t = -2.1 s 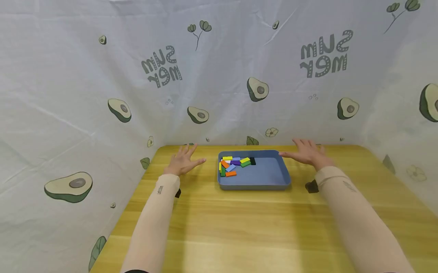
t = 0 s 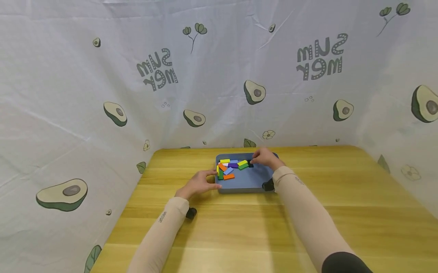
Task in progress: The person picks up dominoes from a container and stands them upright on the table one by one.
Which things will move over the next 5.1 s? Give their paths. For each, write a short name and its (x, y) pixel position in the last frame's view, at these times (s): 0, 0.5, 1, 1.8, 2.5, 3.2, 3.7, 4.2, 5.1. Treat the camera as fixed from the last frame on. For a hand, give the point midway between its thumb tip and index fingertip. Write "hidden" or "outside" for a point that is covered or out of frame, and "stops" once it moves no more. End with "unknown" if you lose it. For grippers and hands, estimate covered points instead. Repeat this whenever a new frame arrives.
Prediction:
black domino: (250, 163) (250, 163) (250, 163) (250, 167) (249, 166) (251, 161) (250, 157) (245, 162) (232, 197)
right hand: (260, 160) (261, 161) (262, 162) (260, 167) (261, 171) (265, 166) (262, 157) (256, 164) (239, 195)

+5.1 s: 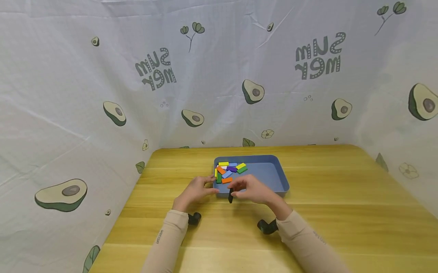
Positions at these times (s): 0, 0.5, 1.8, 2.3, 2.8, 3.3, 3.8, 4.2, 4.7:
black domino: (231, 196) (227, 205) (224, 217) stops
right hand: (238, 194) (234, 205) (230, 219) (230, 217) (232, 211) (235, 202) (241, 170) (242, 170) (243, 175)

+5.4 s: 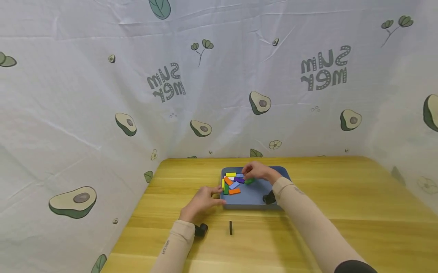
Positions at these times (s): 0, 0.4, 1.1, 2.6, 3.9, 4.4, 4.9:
green domino: (249, 181) (249, 181) (249, 183) (248, 178) (248, 191) (247, 207) (245, 216)
right hand: (251, 178) (260, 180) (261, 185) (258, 178) (257, 188) (255, 205) (252, 215)

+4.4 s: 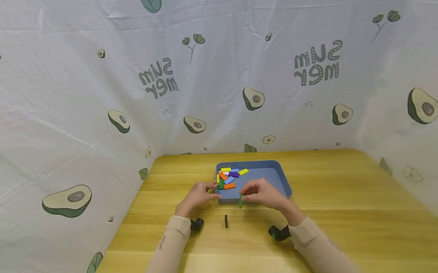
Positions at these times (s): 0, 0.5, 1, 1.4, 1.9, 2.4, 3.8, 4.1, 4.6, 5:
green domino: (241, 202) (239, 211) (237, 218) (237, 221) stops
right hand: (249, 199) (247, 210) (244, 218) (244, 222) (244, 222) (244, 220) (247, 177) (247, 173) (245, 171) (254, 170)

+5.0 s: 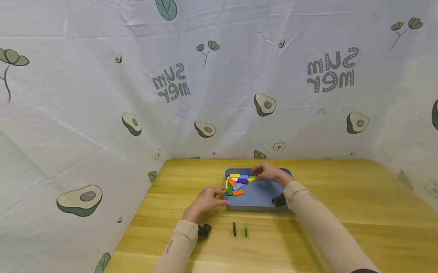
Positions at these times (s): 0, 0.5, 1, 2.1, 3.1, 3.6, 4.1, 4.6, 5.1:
yellow domino: (252, 179) (252, 179) (254, 179) (253, 181) (254, 173) (254, 181) (256, 198) (258, 209) (256, 217)
right hand: (262, 177) (263, 179) (266, 181) (267, 183) (264, 171) (263, 179) (264, 198) (264, 211) (263, 221)

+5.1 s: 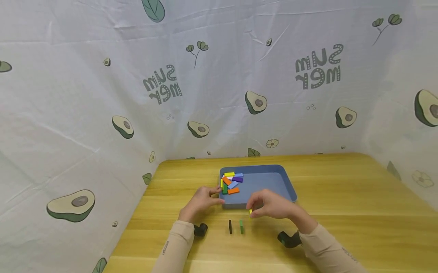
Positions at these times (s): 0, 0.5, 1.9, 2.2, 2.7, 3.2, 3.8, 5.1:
yellow domino: (250, 213) (252, 223) (251, 227) stops
right hand: (257, 216) (258, 223) (257, 220) (256, 209) (250, 188) (248, 180) (251, 176) (249, 182)

